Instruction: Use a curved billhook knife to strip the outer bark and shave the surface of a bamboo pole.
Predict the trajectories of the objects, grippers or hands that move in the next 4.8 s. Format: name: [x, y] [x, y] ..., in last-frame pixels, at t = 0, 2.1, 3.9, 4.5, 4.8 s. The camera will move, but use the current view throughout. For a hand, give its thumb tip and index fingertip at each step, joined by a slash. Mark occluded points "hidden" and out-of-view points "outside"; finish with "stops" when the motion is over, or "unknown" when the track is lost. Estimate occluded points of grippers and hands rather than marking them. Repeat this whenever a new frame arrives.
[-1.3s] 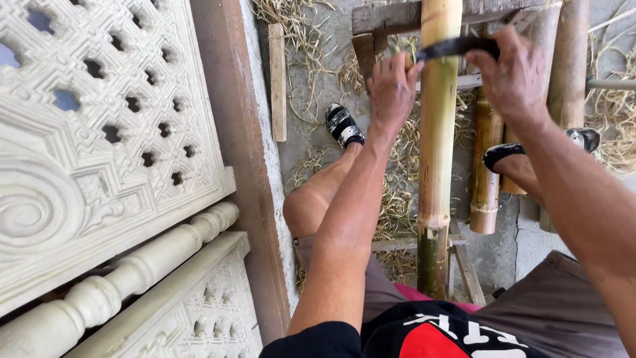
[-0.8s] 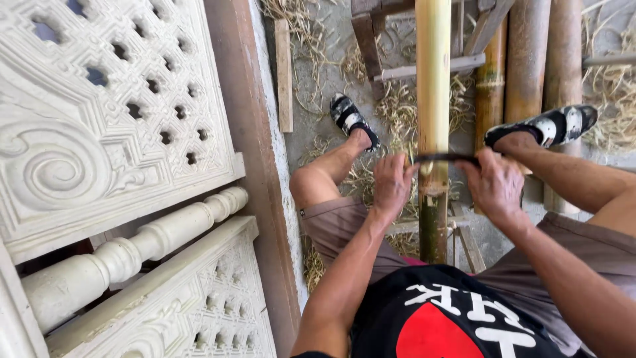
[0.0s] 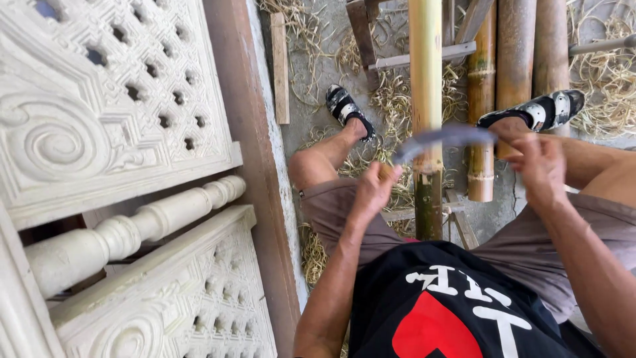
curved billhook knife: [433, 137] hidden hidden [308, 164] [348, 108]
partly shaved green bamboo pole: [427, 124] [437, 138] [432, 77] [427, 86] [428, 87]
right hand: [513, 143]/[514, 148] [417, 213]/[450, 204] [415, 122]/[447, 112] [411, 121]/[440, 111] [409, 123]/[442, 111]

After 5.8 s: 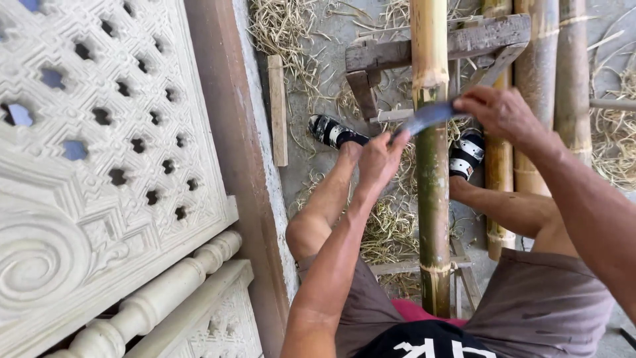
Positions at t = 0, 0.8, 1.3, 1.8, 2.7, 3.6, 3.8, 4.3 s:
curved billhook knife: [423, 117] [405, 93] [409, 65] [411, 50] [417, 80] [408, 119] [409, 152] [417, 83]
left hand: [406, 131]/[394, 150] [393, 109]/[387, 129] [394, 92]/[390, 113] [399, 81]/[395, 105] [402, 112]/[403, 130] [396, 153]/[399, 166] [393, 179]/[395, 195] [404, 111]/[400, 133]
right hand: [461, 95]/[465, 90] [437, 75]/[448, 70] [447, 51]/[456, 51] [448, 29]/[457, 30] [456, 55]/[462, 61] [441, 93]/[457, 95] [448, 126]/[462, 129] [454, 59]/[469, 65]

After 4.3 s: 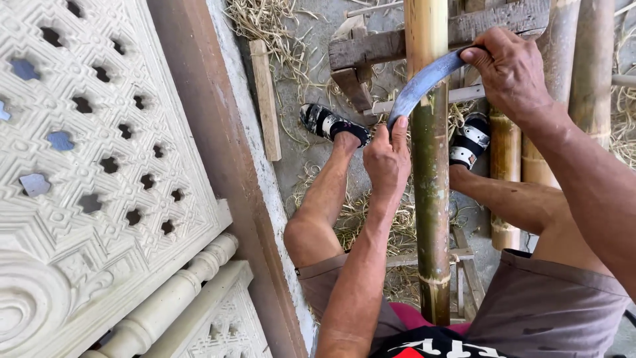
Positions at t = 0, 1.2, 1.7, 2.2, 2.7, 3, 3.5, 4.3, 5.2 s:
curved billhook knife: [418, 86] [410, 99] [417, 70] [427, 49] [427, 63] [422, 57] [418, 74] [414, 91] [429, 141]
left hand: [403, 122]/[399, 144] [392, 139]/[392, 153] [401, 99]/[389, 120] [411, 75]/[394, 97] [409, 87]/[388, 108] [404, 89]/[390, 112] [401, 106]/[385, 123] [400, 109]/[387, 126] [413, 162]/[396, 177]
right hand: [463, 56]/[481, 61] [464, 74]/[478, 84] [459, 58]/[468, 62] [463, 45]/[471, 46] [459, 53]/[468, 56] [459, 55]/[467, 62] [456, 68]/[462, 68] [452, 74]/[467, 76] [471, 145]/[478, 138]

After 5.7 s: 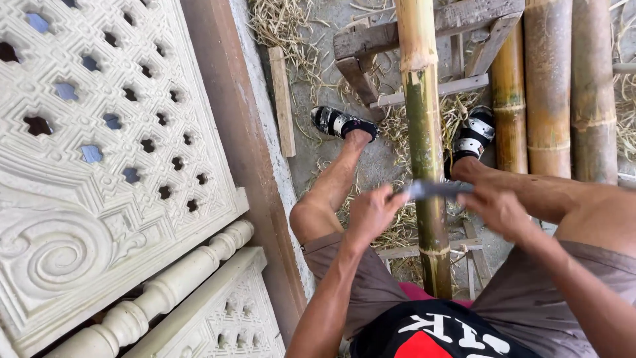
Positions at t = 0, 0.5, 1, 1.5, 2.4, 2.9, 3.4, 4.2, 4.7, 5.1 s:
curved billhook knife: [427, 189] [411, 56] [411, 58] [416, 106] [414, 75] [425, 99] [432, 232] [414, 75] [423, 211] [415, 83]
left hand: [407, 195]/[390, 207] [392, 73]/[380, 89] [393, 76]/[380, 91] [399, 125]/[388, 135] [392, 96]/[382, 112] [406, 116]/[392, 127] [415, 231]/[398, 239] [392, 95]/[380, 106] [404, 214]/[386, 223] [397, 103]/[384, 118]
right hand: [462, 205]/[466, 205] [442, 52]/[454, 48] [443, 53]/[458, 55] [451, 104]/[466, 107] [447, 80]/[455, 76] [452, 105]/[463, 100] [459, 238]/[466, 239] [447, 76]/[459, 74] [453, 216]/[465, 219] [445, 85]/[456, 85]

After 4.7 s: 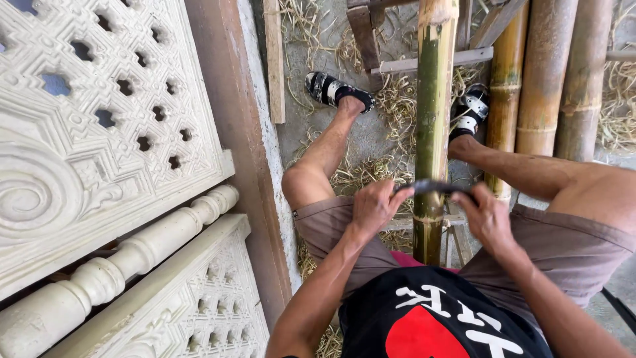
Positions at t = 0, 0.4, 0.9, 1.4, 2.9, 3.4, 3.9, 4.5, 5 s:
curved billhook knife: [428, 186] [433, 48] [447, 110] [433, 138] [315, 141] [316, 134] [321, 159] [403, 120] [386, 29]
left hand: [410, 187]/[390, 196] [414, 67]/[397, 85] [432, 120]/[408, 132] [416, 151]/[395, 161] [311, 182]/[322, 191] [316, 180]/[323, 189] [347, 197]/[340, 193] [384, 145]/[366, 147] [369, 80]/[377, 95]
right hand: [458, 192]/[469, 196] [464, 53]/[474, 54] [474, 118]/[479, 118] [460, 145]/[465, 135] [420, 172]/[457, 164] [420, 184]/[446, 171] [418, 181]/[449, 165] [435, 160]/[455, 153] [510, 14]/[510, 25]

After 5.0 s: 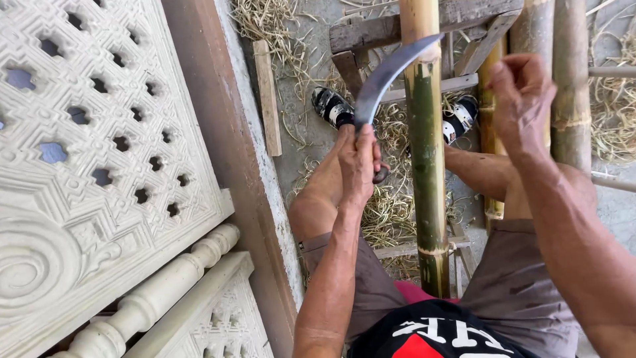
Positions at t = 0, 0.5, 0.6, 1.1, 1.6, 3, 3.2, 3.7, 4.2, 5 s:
curved billhook knife: [379, 80] [409, 31] [411, 38] [414, 38] [413, 54] [419, 33] [421, 46] [414, 32] [417, 50] [418, 62]
left hand: [365, 128]/[374, 140] [390, 57]/[385, 76] [392, 65]/[386, 87] [392, 72]/[387, 93] [391, 80]/[385, 105] [401, 64]/[391, 84] [400, 69]/[388, 89] [392, 58]/[381, 82] [393, 64]/[387, 86] [396, 80]/[388, 99]

